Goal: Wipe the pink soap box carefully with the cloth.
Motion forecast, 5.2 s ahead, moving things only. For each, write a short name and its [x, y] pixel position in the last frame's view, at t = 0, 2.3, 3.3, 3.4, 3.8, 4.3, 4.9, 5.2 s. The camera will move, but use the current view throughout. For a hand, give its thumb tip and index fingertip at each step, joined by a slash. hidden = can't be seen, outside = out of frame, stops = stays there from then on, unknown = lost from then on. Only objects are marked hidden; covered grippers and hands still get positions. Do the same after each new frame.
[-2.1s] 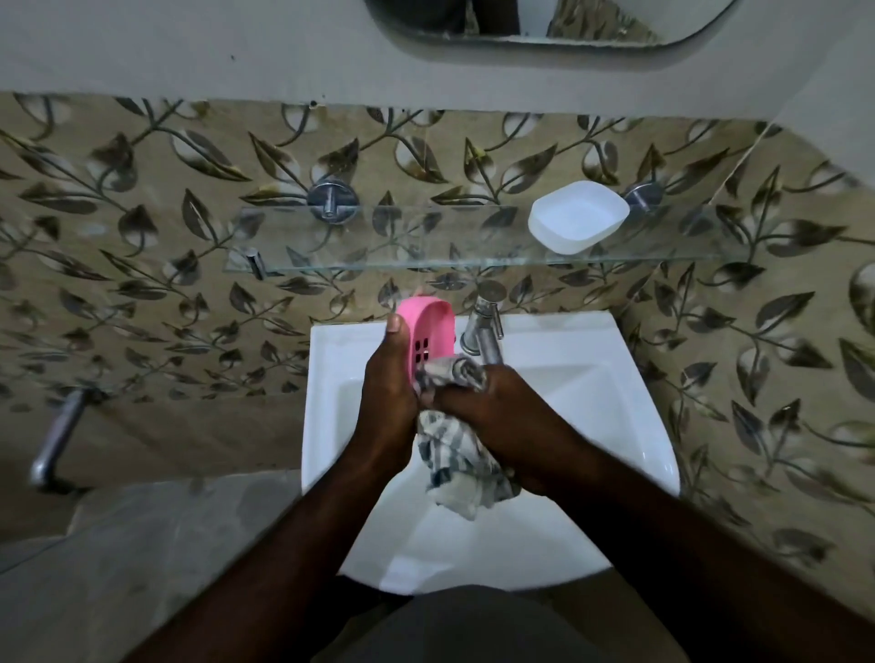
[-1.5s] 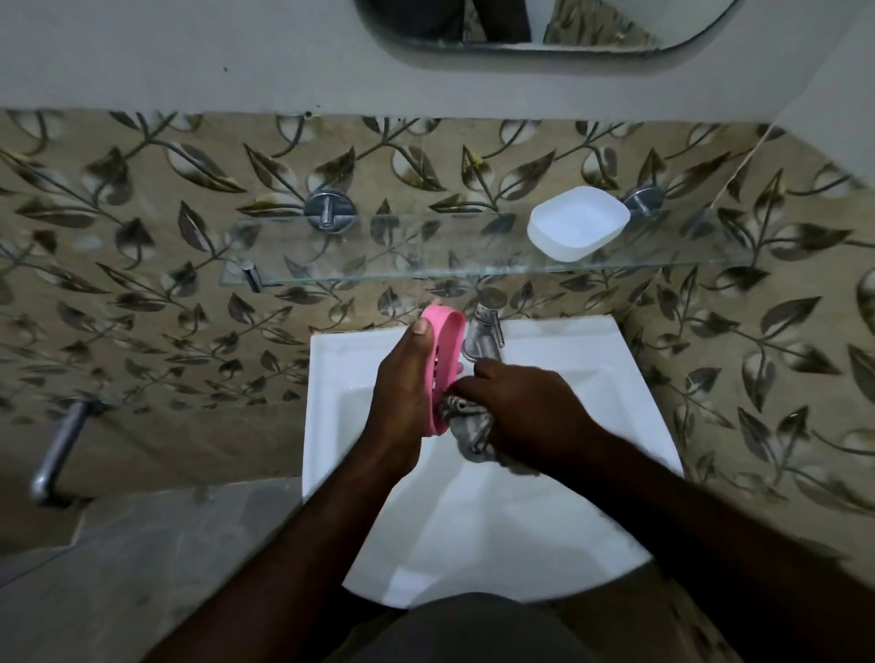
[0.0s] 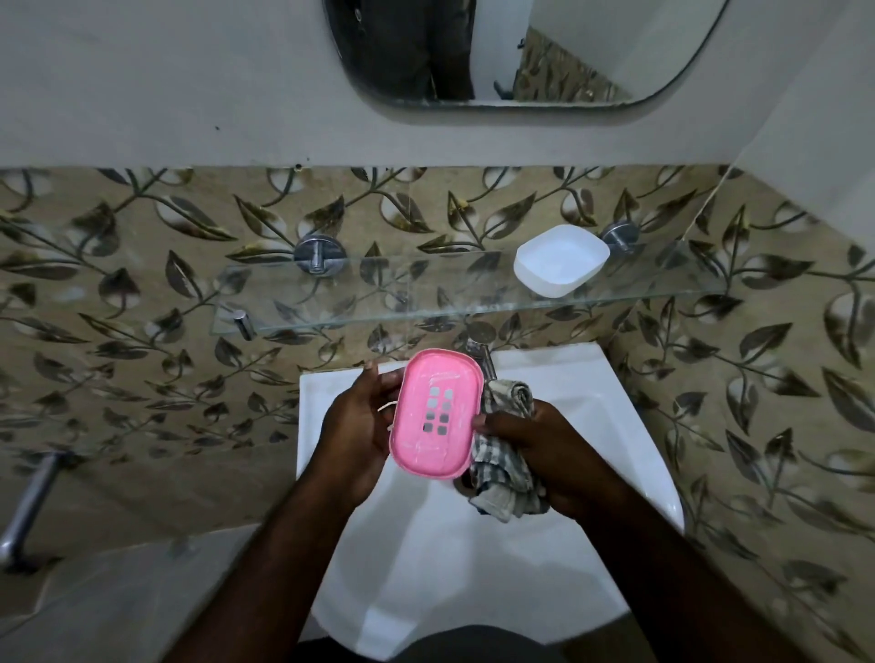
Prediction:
pink slotted soap box base: [436, 413] [374, 382] [374, 382] [374, 382] [382, 395] [383, 398] [380, 440] [385, 442]
grey and white checked cloth: [502, 454] [349, 531] [382, 474] [409, 449] [432, 440] [412, 435] [426, 473] [492, 446]
left hand: [375, 363]/[415, 379] [335, 378]/[410, 374] [327, 382]/[419, 393] [323, 382]/[412, 389] [359, 390]/[372, 389] [365, 386]/[381, 406] [369, 399]/[414, 410] [356, 402]/[415, 405]
right hand: [470, 422]/[468, 417] [361, 501]/[335, 480] [408, 488]/[373, 454] [432, 474]/[406, 434] [429, 410]/[428, 411] [413, 405]/[405, 406] [412, 427]/[405, 422] [476, 406]/[468, 404]

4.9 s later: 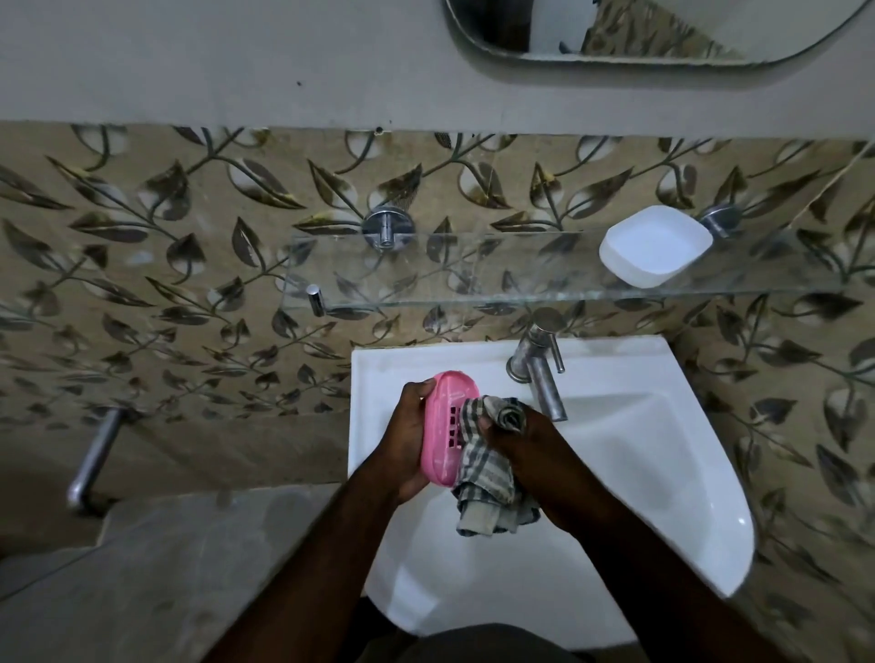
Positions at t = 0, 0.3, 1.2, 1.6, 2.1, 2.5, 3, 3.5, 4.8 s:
pink slotted soap box base: [447, 428] [454, 431] [573, 468] [574, 410] [547, 403] [548, 397] [585, 438] [585, 420] [583, 404]
grey and white checked cloth: [492, 466] [570, 445] [568, 456] [575, 458] [552, 449] [560, 489] [606, 432] [606, 411] [588, 379]
left hand: [433, 383]/[476, 397] [421, 386]/[478, 393] [514, 395]/[576, 407] [528, 364]/[568, 386] [510, 358]/[552, 375] [512, 338]/[540, 368] [543, 373]/[583, 381] [526, 354]/[564, 367] [539, 330]/[588, 344]
right hand: [479, 417]/[471, 410] [555, 402]/[543, 398] [576, 461]/[549, 422] [562, 461]/[552, 427] [537, 443]/[524, 405] [540, 488]/[520, 446] [591, 393]/[587, 380] [584, 366]/[600, 367] [585, 351]/[575, 327]

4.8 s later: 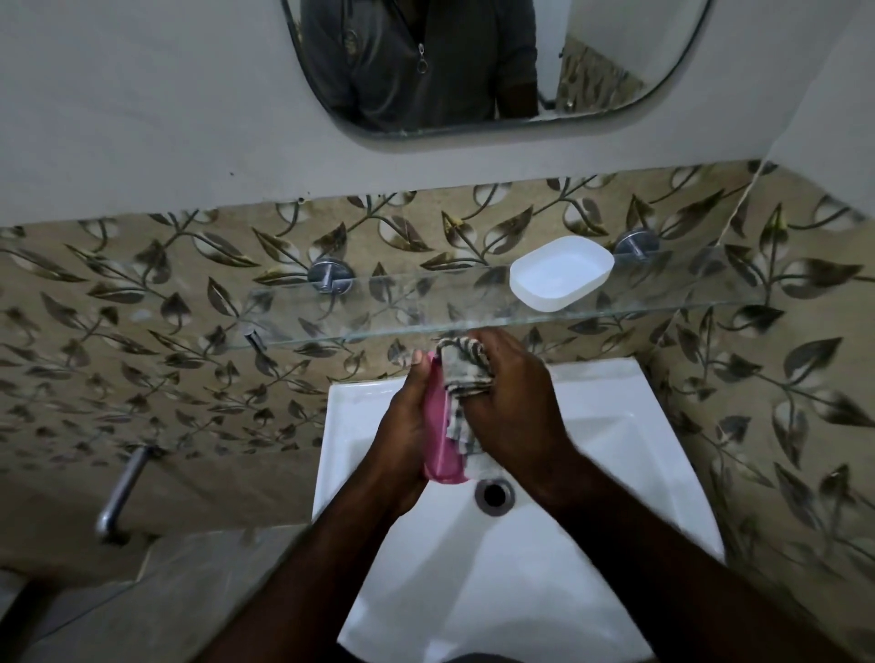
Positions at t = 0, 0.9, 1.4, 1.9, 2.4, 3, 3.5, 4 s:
pink slotted soap box base: [442, 417] [449, 381] [436, 379] [424, 391] [436, 393] [438, 395] [445, 403] [444, 412]
grey and white checked cloth: [463, 396] [461, 423] [448, 489] [466, 478] [486, 460] [483, 431] [487, 469] [481, 474]
left hand: [426, 355]/[478, 366] [427, 334]/[473, 361] [399, 325]/[455, 354] [384, 335]/[437, 352] [393, 335]/[453, 357] [406, 335]/[452, 350] [423, 351]/[453, 354] [427, 362]/[458, 368]
right hand: [457, 371]/[452, 351] [448, 402]/[438, 379] [427, 461]/[409, 434] [467, 488]/[432, 437] [467, 450]/[457, 421] [473, 418]/[478, 408] [473, 425]/[490, 427] [480, 451]/[481, 438]

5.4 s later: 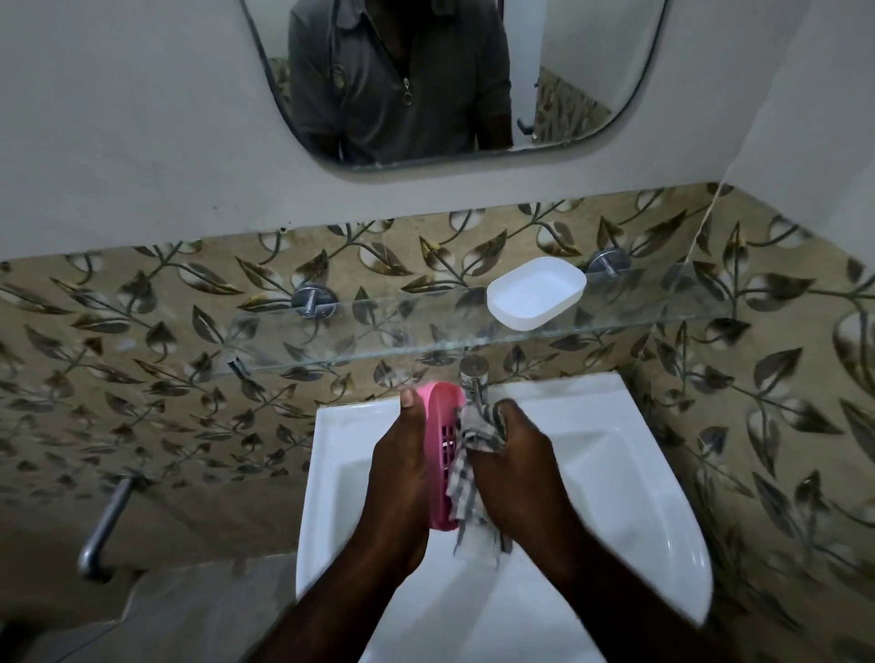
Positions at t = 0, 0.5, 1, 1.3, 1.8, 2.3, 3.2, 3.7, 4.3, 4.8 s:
pink slotted soap box base: [442, 451] [449, 439] [439, 420] [436, 450] [393, 453] [366, 453] [345, 445] [334, 441] [325, 434] [356, 436]
grey and white checked cloth: [474, 472] [478, 420] [488, 516] [487, 498] [466, 496] [477, 437] [320, 471] [350, 473] [359, 460] [403, 430]
left hand: [417, 390]/[469, 406] [415, 372]/[469, 389] [436, 374]/[456, 392] [448, 397]/[429, 392] [390, 465]/[431, 424] [372, 475]/[401, 432] [334, 468]/[370, 444] [326, 463]/[353, 449] [330, 449]/[354, 434] [360, 436]/[363, 422]
right hand: [471, 432]/[473, 430] [467, 404]/[478, 393] [453, 454]/[447, 452] [452, 456]/[463, 431] [427, 460]/[433, 440] [459, 404]/[464, 381] [349, 470]/[310, 407] [329, 427]/[342, 380] [348, 427]/[353, 369] [405, 442]/[384, 396]

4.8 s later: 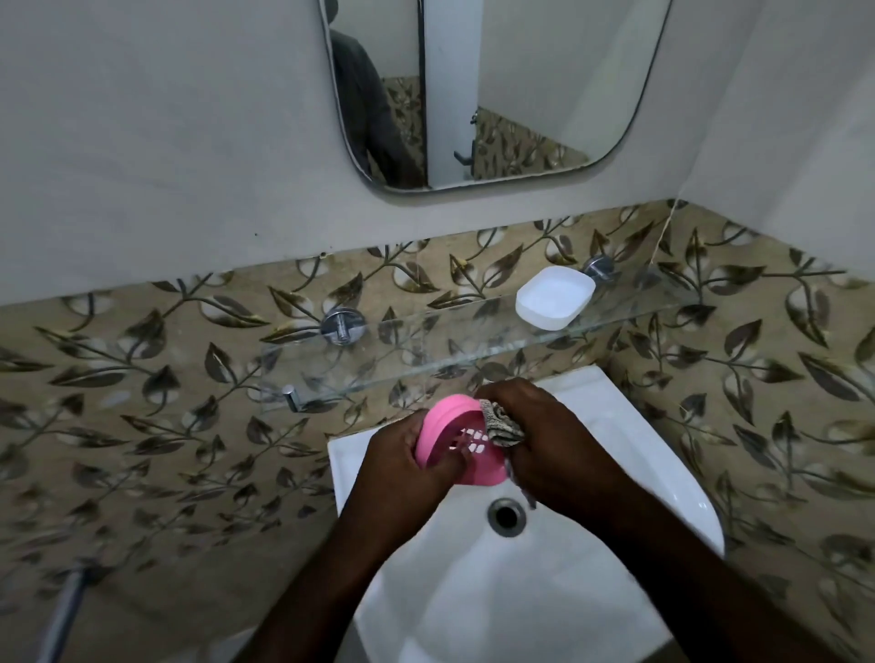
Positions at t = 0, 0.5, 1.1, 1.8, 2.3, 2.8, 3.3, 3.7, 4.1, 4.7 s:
pink slotted soap box base: [461, 440] [432, 440] [434, 428] [426, 424] [397, 415] [366, 398] [389, 405] [383, 413] [387, 423] [409, 415]
grey and white checked cloth: [502, 427] [459, 430] [480, 460] [462, 478] [434, 438] [417, 511] [391, 441] [340, 449] [356, 452] [341, 461]
left hand: [462, 440]/[468, 424] [441, 447]/[462, 421] [434, 435]/[424, 414] [440, 424]/[441, 427] [405, 401]/[397, 383] [364, 394]/[344, 376] [376, 379]/[387, 376] [347, 370]/[394, 378] [337, 392]/[379, 390] [377, 380]/[410, 387]
right hand: [508, 437]/[474, 399] [464, 433]/[447, 390] [470, 413]/[464, 377] [450, 420]/[439, 393] [431, 404]/[413, 354] [439, 466]/[423, 443] [433, 446]/[425, 434] [395, 407]/[398, 390] [429, 423]/[422, 415] [400, 449]/[394, 445]

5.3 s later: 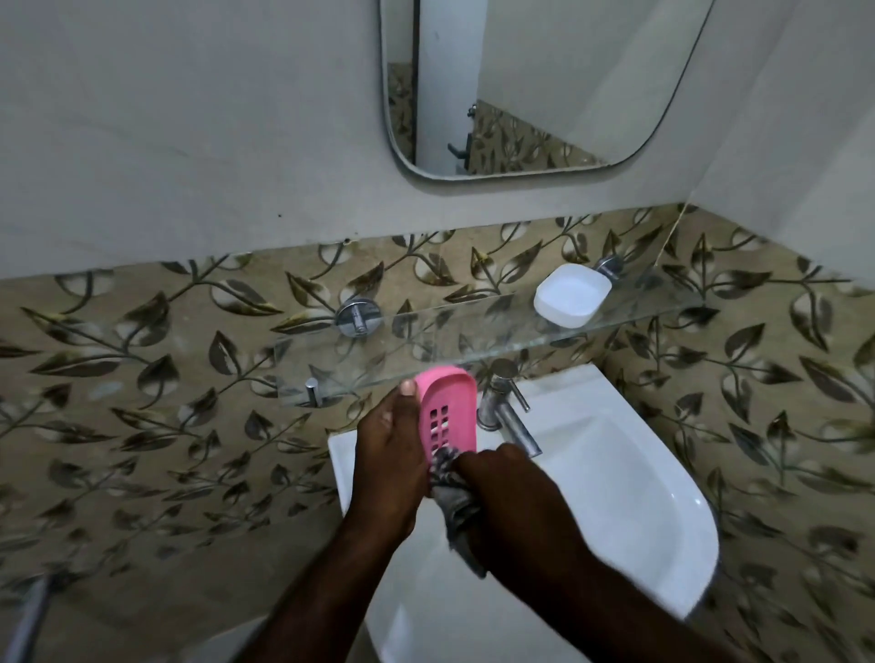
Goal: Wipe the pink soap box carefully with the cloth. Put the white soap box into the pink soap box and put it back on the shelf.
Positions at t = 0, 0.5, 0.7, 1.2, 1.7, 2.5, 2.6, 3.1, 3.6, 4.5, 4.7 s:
pink slotted soap box base: [444, 421] [477, 401] [509, 370] [463, 325] [449, 320] [519, 350] [524, 355] [500, 313] [506, 367] hidden hidden
grey and white checked cloth: [455, 503] [519, 434] [563, 411] [567, 332] [521, 301] stops
white soap box lid with floral print: [571, 295] [571, 295] [571, 295] [571, 295] [564, 299] [528, 347] [520, 352] [505, 376] [504, 373] [414, 333] [414, 330]
left hand: [408, 380]/[441, 398] [455, 355]/[487, 365] [531, 349]/[549, 353] [420, 288]/[473, 290] [408, 281]/[459, 287] [519, 282]/[535, 292] [514, 294]/[545, 301] [512, 303]/[531, 315] [498, 308]/[515, 312] [399, 317]/[399, 307] [404, 316]/[407, 303]
right hand: [448, 505]/[453, 486] [526, 387]/[507, 368] [565, 365]/[544, 346] [567, 293]/[554, 282] [557, 319]/[567, 281] [566, 279]/[542, 272] [564, 288]/[537, 273] [547, 310]/[520, 281] [527, 330]/[511, 284] [409, 368]/[406, 305] [407, 364]/[414, 297]

